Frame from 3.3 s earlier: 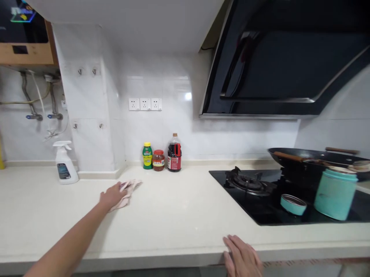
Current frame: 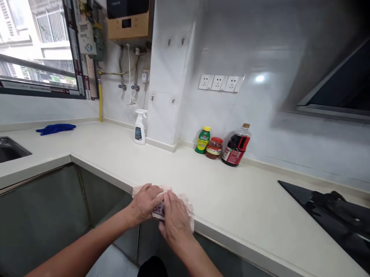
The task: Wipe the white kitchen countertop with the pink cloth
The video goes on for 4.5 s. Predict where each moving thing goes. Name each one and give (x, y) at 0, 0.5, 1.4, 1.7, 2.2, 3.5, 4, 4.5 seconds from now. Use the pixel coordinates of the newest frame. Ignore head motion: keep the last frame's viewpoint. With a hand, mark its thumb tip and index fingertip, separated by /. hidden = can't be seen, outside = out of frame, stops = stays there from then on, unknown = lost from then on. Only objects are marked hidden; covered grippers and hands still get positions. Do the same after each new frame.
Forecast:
pink cloth: (163, 206) (144, 194) outside (293, 264) (307, 252) (282, 229) (271, 204) (187, 170)
left hand: (160, 211)/(168, 197) (141, 203)/(143, 184) outside/(315, 256) (255, 245)/(249, 216) (153, 171)/(149, 169) (143, 166)/(140, 170) (143, 166)/(140, 168) (137, 165)/(139, 164)
right hand: (166, 219)/(164, 194) (149, 196)/(146, 187) outside/(329, 269) outside/(322, 265) (338, 252)/(316, 231) (304, 257)/(287, 235) (266, 206)/(266, 200) (178, 168)/(179, 164)

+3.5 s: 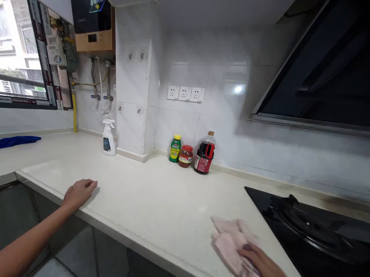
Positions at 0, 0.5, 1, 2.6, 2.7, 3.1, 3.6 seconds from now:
pink cloth: (235, 245) (231, 216) (153, 183) hidden (181, 216) (109, 217) (195, 251)
right hand: outside/(238, 252) (225, 219)/(229, 211) (143, 182)/(147, 176) unknown

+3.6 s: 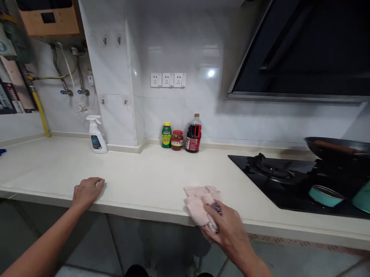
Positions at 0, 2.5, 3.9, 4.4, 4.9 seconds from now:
pink cloth: (203, 205) (199, 199) (186, 187) (164, 183) (164, 183)
teal round lid: (325, 196) (325, 196) (325, 196) (325, 196) (318, 194)
right hand: (207, 225)/(204, 207) (208, 200)/(207, 184) (245, 197)/(242, 191) (316, 193)/(351, 199) (305, 194)/(320, 193)

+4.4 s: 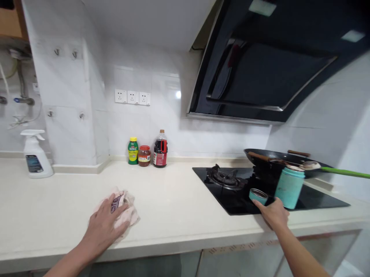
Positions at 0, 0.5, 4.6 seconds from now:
pink cloth: (120, 211) (121, 210) (136, 211)
teal round lid: (258, 197) (252, 199) (272, 200)
left hand: (125, 220)/(127, 205) (125, 217)/(123, 201) (138, 215)/(142, 205)
right hand: (253, 197)/(274, 198) (246, 199)/(256, 196) unknown

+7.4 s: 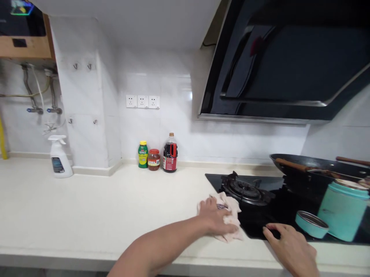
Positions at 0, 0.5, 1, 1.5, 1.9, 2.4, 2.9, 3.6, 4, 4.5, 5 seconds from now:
pink cloth: (224, 215) (190, 208) (146, 204) (252, 260) (221, 265) (99, 252) (150, 249) (156, 249) (119, 243) (192, 232) (180, 190)
left hand: (243, 231)/(231, 214) (188, 212)/(186, 203) (149, 206)/(147, 200) outside/(254, 259) outside/(213, 254) (67, 271)/(88, 235) outside/(151, 243) (103, 228)/(110, 220) (93, 225)/(96, 221) (77, 229)/(85, 222) (67, 225)/(71, 220)
right hand: (267, 228)/(266, 228) (266, 228)/(266, 226) (266, 228)/(264, 225) (266, 229)/(266, 227) (266, 228)/(266, 224) (267, 230)/(267, 225) (264, 231)/(265, 227) (136, 246)/(147, 221) outside/(91, 245) (194, 249)/(192, 224) (170, 185)/(179, 182)

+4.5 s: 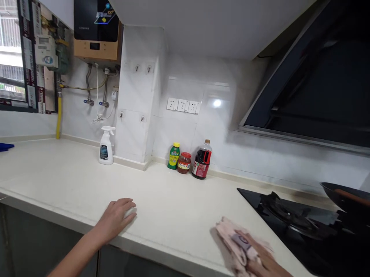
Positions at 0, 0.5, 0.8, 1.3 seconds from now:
pink cloth: (240, 245) (215, 197) (168, 184) (147, 205)
left hand: (134, 213)/(136, 207) (123, 206)/(123, 203) (122, 202)/(122, 200) (119, 199)/(118, 196)
right hand: (247, 263)/(236, 236) (205, 190)/(213, 188) (160, 184)/(165, 178) (149, 215)/(144, 201)

